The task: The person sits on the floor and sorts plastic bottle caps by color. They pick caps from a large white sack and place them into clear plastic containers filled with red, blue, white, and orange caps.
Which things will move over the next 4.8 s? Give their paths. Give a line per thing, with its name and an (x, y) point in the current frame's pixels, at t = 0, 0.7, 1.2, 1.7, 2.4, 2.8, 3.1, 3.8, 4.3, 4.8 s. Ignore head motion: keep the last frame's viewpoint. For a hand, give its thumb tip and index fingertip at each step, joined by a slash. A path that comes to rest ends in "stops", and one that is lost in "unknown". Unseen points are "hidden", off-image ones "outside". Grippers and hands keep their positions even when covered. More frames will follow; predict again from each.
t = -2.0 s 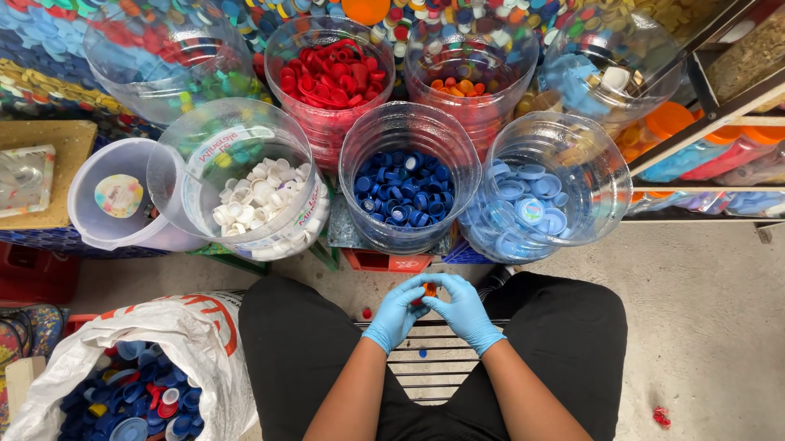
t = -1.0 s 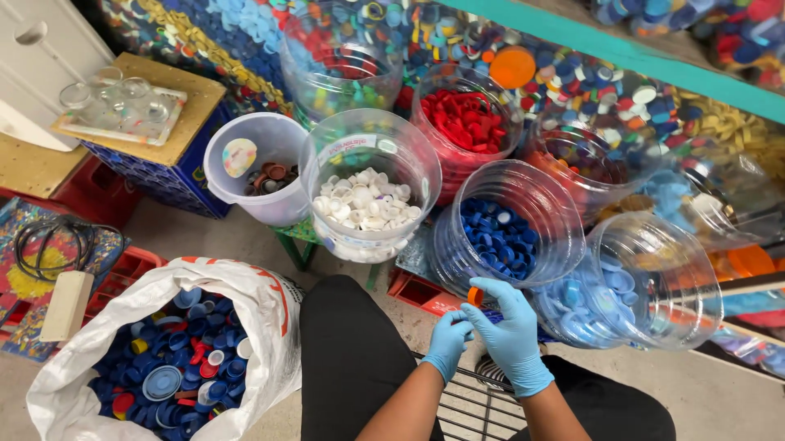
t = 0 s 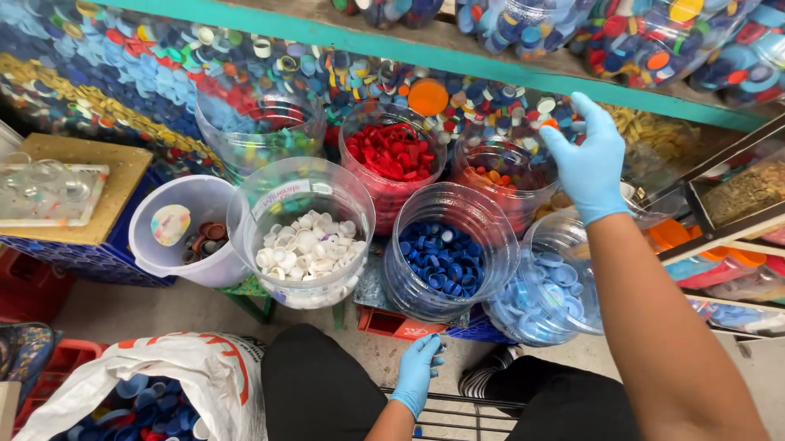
red bottle cap: hidden (429, 311) (444, 263) (462, 267) hidden hidden hidden hidden hidden hidden
left hand: (436, 335)/(443, 341) (458, 304)/(459, 289) (437, 273)/(459, 248) (439, 245)/(449, 240) (451, 206)/(438, 207) (450, 208)/(446, 197) (442, 243)/(436, 228) (469, 268)/(463, 243) (467, 361)/(462, 354) (462, 370)/(456, 364)
right hand: (547, 128)/(572, 97) (477, 344)/(466, 333) (445, 370)/(434, 356) (445, 369)/(433, 358) (437, 373)/(425, 363) (433, 371)/(421, 359) (435, 376)/(426, 362) (451, 359)/(441, 341) (451, 369)/(455, 341) (440, 377)/(442, 346)

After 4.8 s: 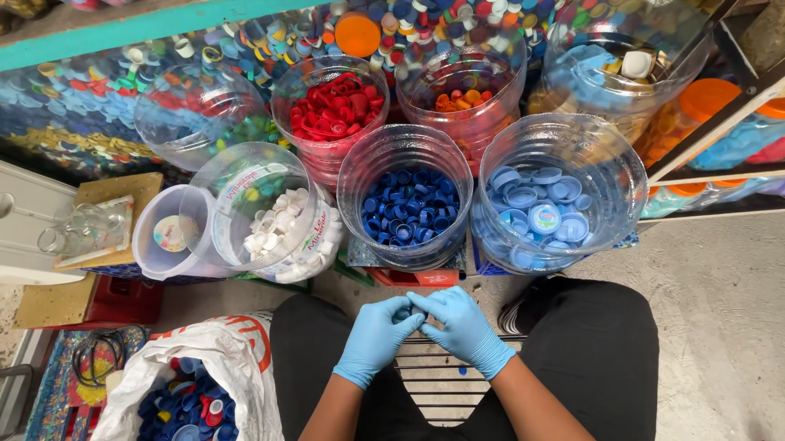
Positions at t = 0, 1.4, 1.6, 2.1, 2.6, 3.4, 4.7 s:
left hand: (422, 317)/(422, 310) (421, 316)/(417, 327) (425, 317)/(422, 324) (421, 319)/(414, 328) (419, 321)/(410, 334) (414, 325)/(415, 327) (420, 323)/(427, 327)
right hand: (417, 324)/(409, 295) (420, 323)/(413, 298) (425, 322)/(415, 297) (421, 322)/(415, 298) (425, 321)/(411, 304) (422, 328)/(408, 306) (422, 327)/(414, 318)

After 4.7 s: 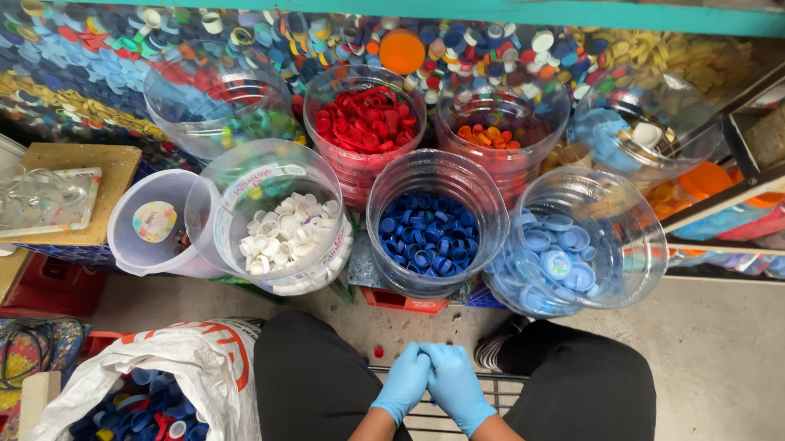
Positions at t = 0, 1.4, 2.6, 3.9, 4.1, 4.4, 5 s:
dark blue bottle cap: hidden hidden hidden (429, 343) (431, 339) (439, 334) (456, 325)
left hand: (423, 357)/(428, 362) (418, 354)/(424, 359) (422, 349)/(428, 355) (429, 351)/(434, 362) (431, 346)/(437, 354) stops
right hand: (424, 361)/(415, 351) (424, 360)/(415, 355) (423, 354)/(421, 352) (430, 348)/(431, 344) (433, 344)/(432, 339) (441, 333)/(439, 335) (463, 323)/(453, 319)

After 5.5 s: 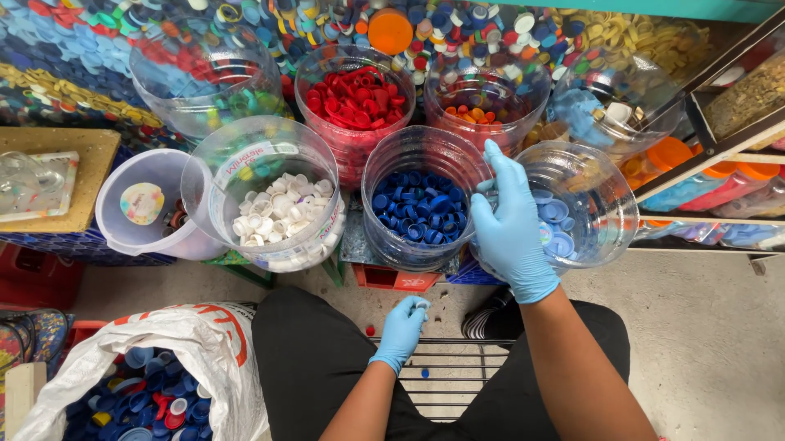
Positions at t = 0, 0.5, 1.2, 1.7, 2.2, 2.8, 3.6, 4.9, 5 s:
white bottle cap: hidden (178, 401) (178, 401) (178, 401) (178, 401) (178, 401) hidden (231, 186) (237, 182)
left hand: (422, 307)/(429, 311) (413, 297)/(421, 301) (275, 171)/(238, 130) (111, 414)/(113, 396) (182, 400)/(181, 402) (180, 392)/(178, 396) (203, 393)/(196, 390) (239, 194)/(236, 190) (248, 186)/(239, 172)
right hand: (484, 199)/(487, 146) (475, 291)/(461, 270) (434, 311)/(423, 296) (426, 318)/(416, 311) (435, 324)/(425, 317) (426, 330)/(417, 326) (415, 336)/(408, 330) unknown

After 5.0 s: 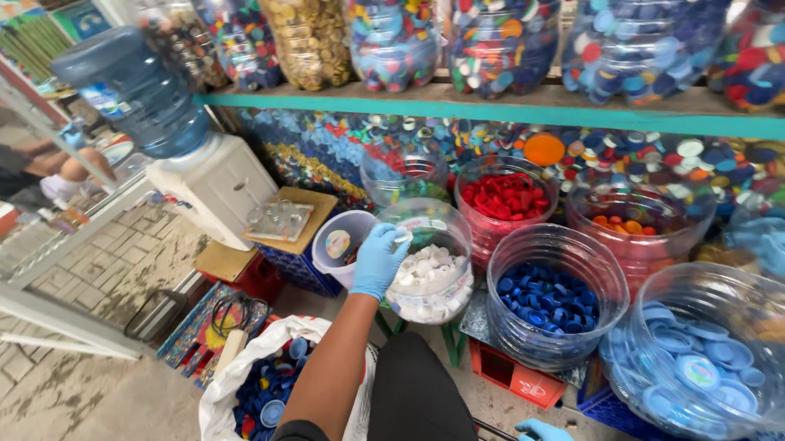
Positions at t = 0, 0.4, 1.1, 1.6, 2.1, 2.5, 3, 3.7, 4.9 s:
red bottle cap: hidden hidden hidden hidden hidden hidden hidden (259, 369) (547, 414)
left hand: (408, 242)/(405, 232) (413, 242)/(411, 228) (307, 385)/(305, 367) (330, 423)/(327, 393) (318, 404)/(315, 394) (292, 386)/(282, 396) (283, 374)/(292, 380) (268, 362)/(279, 368) (542, 427)/(528, 432)
right hand: (520, 432)/(515, 429) (515, 428)/(514, 427) (526, 432)/(523, 427) (530, 432)/(525, 429) (524, 429)/(520, 425) (521, 426)/(517, 425) (524, 434)/(520, 429) (520, 428)/(517, 417) (538, 416)/(541, 401)

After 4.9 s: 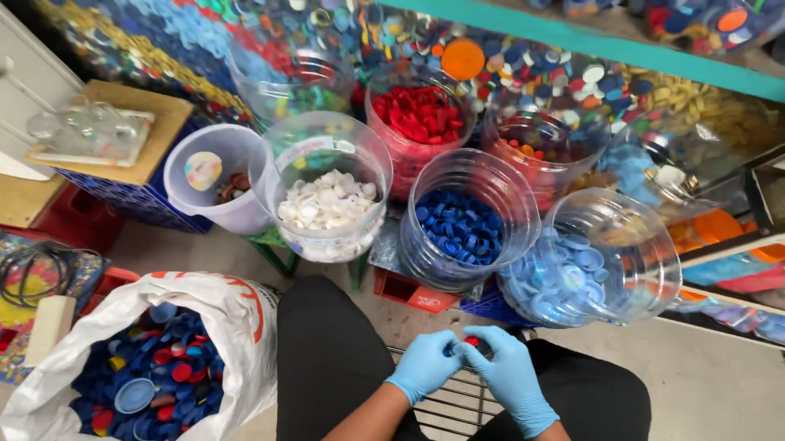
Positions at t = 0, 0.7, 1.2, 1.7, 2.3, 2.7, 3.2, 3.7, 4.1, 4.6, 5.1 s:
red bottle cap: (471, 342) (457, 39) hidden hidden hidden hidden hidden hidden hidden hidden hidden
dark blue bottle cap: hidden (428, 325) (428, 324) (438, 338) (525, 202) hidden hidden hidden hidden hidden hidden
dark blue bottle cap: hidden hidden hidden hidden (438, 335) (437, 334) (438, 349) (458, 340) (501, 292) hidden hidden
handful of white and blue bottle caps: (449, 350) (427, 341) (426, 340) (428, 353) (431, 350) (432, 348) (430, 361) (436, 352) (435, 342) (439, 346) (444, 348)
left hand: (465, 353)/(452, 360) (437, 305)/(442, 317) (425, 290)/(439, 318) (435, 301)/(442, 332) (443, 329)/(449, 322) (453, 318)/(459, 304) (448, 337)/(450, 312) (446, 330)/(459, 312) (440, 331)/(452, 308) (449, 314)/(456, 309) (444, 301)/(465, 312)
right hand: (464, 346)/(465, 330) (453, 41)/(483, 7) (481, 251)/(461, 243) (437, 344)/(430, 321) (521, 214)/(557, 181) (468, 316)/(455, 294) (440, 354)/(437, 322) (458, 341)/(454, 315) (508, 300)/(511, 278) (523, 263)/(521, 247) (451, 340)/(451, 315)

